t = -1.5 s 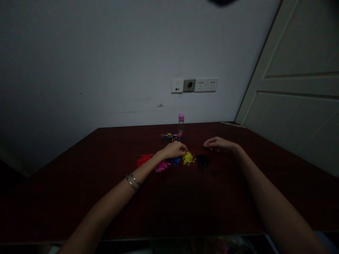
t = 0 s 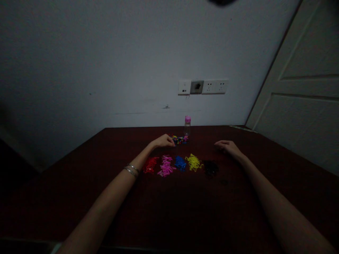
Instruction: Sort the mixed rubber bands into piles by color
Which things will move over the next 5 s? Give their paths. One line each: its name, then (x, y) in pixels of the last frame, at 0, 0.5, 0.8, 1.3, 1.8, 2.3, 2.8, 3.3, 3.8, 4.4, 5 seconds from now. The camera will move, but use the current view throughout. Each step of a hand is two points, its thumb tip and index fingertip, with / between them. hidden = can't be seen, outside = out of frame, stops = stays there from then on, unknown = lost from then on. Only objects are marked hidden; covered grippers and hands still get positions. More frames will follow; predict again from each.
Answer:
blue rubber band: hidden hidden hidden (184, 142) (178, 151) hidden hidden hidden hidden hidden hidden
black rubber band: hidden hidden hidden hidden hidden hidden hidden (187, 144) (190, 144) (190, 144) (200, 143)
left hand: (173, 146)/(174, 147) (177, 151)/(178, 151) (165, 137)/(165, 140) (161, 137)/(160, 141) (162, 137)/(160, 141) (162, 137)/(161, 142) (162, 138)/(161, 141) (162, 137)/(161, 142) (161, 138)/(161, 142) stops
right hand: (216, 144)/(215, 146) (212, 144)/(211, 145) (195, 144)/(192, 143) (186, 144)/(184, 142) (182, 151)/(178, 149) (193, 143)/(189, 141) (190, 145)/(185, 144) (189, 146)/(184, 144) (192, 144)/(190, 143) (191, 144)/(192, 144) (202, 143)/(202, 145)

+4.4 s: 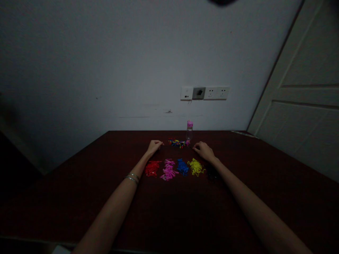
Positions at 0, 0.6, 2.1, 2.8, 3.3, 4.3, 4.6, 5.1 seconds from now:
black rubber band: (193, 148) (203, 148) hidden hidden hidden hidden hidden hidden
red rubber band: hidden hidden (170, 143) (154, 159) hidden hidden hidden hidden
left hand: (163, 143)/(164, 146) (162, 143)/(164, 146) (169, 144)/(169, 144) (151, 159)/(153, 161) (154, 138)/(153, 142) stops
right hand: (194, 148)/(194, 149) (205, 148)/(204, 149) (207, 149)/(210, 155) (208, 148)/(210, 155) (208, 149)/(209, 154) (188, 145)/(186, 143) (188, 145)/(187, 143) (190, 144)/(190, 142)

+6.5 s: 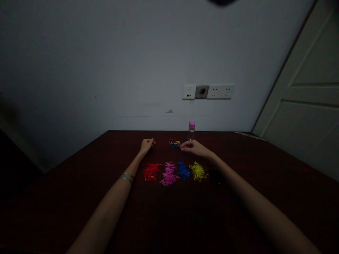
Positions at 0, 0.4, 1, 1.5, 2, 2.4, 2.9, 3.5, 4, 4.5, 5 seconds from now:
blue rubber band: hidden hidden (173, 146) (175, 147) (183, 161) hidden hidden hidden hidden hidden hidden
left hand: (153, 139)/(155, 144) (153, 138)/(154, 142) (172, 147)/(172, 146) (173, 147)/(174, 148) (181, 160)/(182, 160) (167, 142)/(166, 146) (165, 141)/(164, 146) (165, 142)/(165, 146) (165, 142)/(164, 146) (175, 144)/(175, 142) (182, 147)/(184, 145)
right hand: (182, 151)/(180, 150) (204, 142)/(205, 147) (202, 145)/(203, 150) (203, 144)/(203, 147) (203, 146)/(202, 149) (199, 149)/(198, 149) (191, 146)/(190, 144) (191, 143)/(190, 143) (192, 143)/(191, 142) (188, 144)/(186, 141) (184, 146)/(183, 143)

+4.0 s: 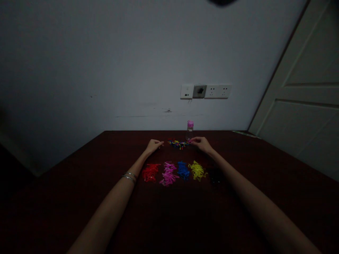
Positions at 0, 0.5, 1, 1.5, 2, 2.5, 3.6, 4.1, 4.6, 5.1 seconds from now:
small clump of pink rubber bands: (190, 141) (185, 142) (183, 144) (182, 145) (182, 145) (195, 137) (184, 141) (167, 164) hidden hidden
left hand: (164, 142)/(163, 146) (173, 144)/(174, 142) (181, 146)/(183, 145) (181, 144)/(182, 144) (179, 143)/(180, 143) (194, 154)/(197, 154) (161, 132)/(162, 135) (164, 139)/(165, 142) (167, 145)/(168, 146) (182, 150)/(182, 148)
right hand: (191, 143)/(190, 142) (187, 143)/(185, 140) (183, 145)/(182, 142) (183, 145)/(181, 142) (182, 145)/(181, 143) (195, 137)/(194, 134) (186, 143)/(184, 140) (173, 166)/(167, 165) (190, 145)/(189, 145) (202, 143)/(201, 144)

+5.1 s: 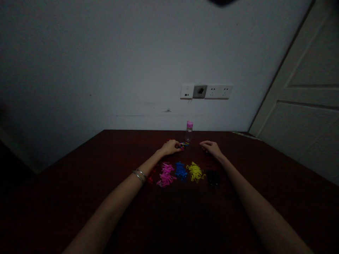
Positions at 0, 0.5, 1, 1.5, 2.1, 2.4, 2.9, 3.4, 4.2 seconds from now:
pink rubber band: (182, 148) (182, 147) (166, 158) hidden hidden hidden hidden hidden hidden
red rubber band: hidden hidden hidden hidden hidden hidden (169, 141) (170, 141) (175, 145)
left hand: (181, 150)/(181, 148) (182, 147)/(182, 148) (164, 158)/(166, 159) (165, 153)/(169, 153) (165, 143)/(167, 141) (166, 143)/(167, 142) (164, 143)/(165, 143) (168, 143)/(169, 143) (174, 146)/(174, 147)

